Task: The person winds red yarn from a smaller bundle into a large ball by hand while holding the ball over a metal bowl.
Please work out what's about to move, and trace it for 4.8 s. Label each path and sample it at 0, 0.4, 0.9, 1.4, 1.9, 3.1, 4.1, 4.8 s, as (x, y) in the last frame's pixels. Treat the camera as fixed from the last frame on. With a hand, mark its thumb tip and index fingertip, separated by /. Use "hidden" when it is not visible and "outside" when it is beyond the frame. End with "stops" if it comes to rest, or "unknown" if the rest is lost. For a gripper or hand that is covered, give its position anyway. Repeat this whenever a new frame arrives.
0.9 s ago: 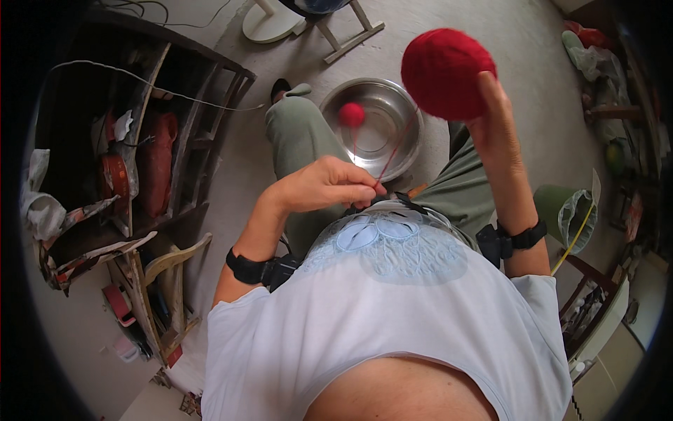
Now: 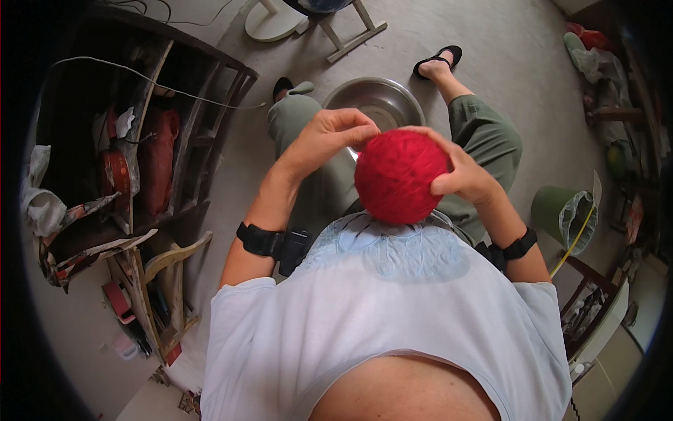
large red yarn ball: (402, 177) (441, 72) (397, 176) (429, 91) (395, 181) (406, 140) (404, 144) (404, 160)
left hand: (373, 135)/(377, 138) (376, 176)/(384, 177) (378, 130)/(380, 131) (375, 189)/(380, 188) (377, 141)/(377, 141) (375, 157)/(375, 156) (381, 159)/(380, 158) (365, 138)/(371, 143)
right hand: (429, 191)/(403, 131) (474, 78)/(455, 61) (417, 174)/(397, 126) (448, 89)/(447, 72) (414, 182)/(390, 138) (405, 149)/(413, 101) (404, 147)/(406, 108) (440, 165)/(408, 118)

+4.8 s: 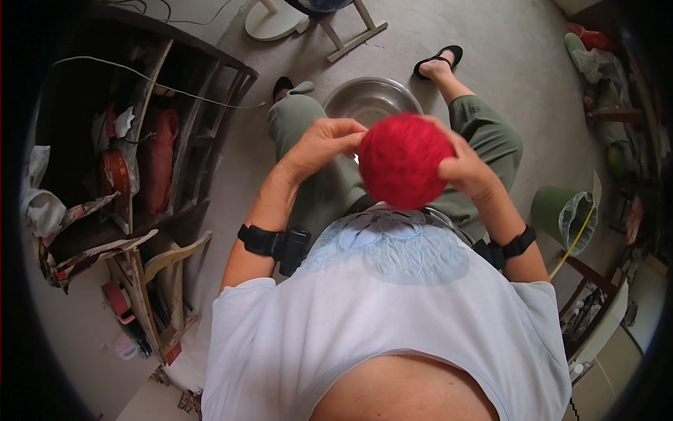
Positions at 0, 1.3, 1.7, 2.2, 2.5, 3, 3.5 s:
large red yarn ball: (406, 161) (449, 79) (401, 154) (447, 151) (444, 116) (414, 108) (406, 160)
small red yarn ball: hidden (398, 122) hidden hidden hidden (358, 139) hidden
left hand: (367, 139)/(372, 144) (374, 168)/(382, 170) (384, 138)/(385, 139) (365, 101)/(374, 111) (372, 114)/(374, 132) (393, 177)/(396, 173) (384, 142)/(381, 144)
right hand: (443, 166)/(410, 119) (495, 87)/(457, 65) (408, 151)/(409, 114) (500, 132)/(445, 110) (510, 116)/(460, 88) (431, 103)/(434, 85) (414, 155)/(406, 121)

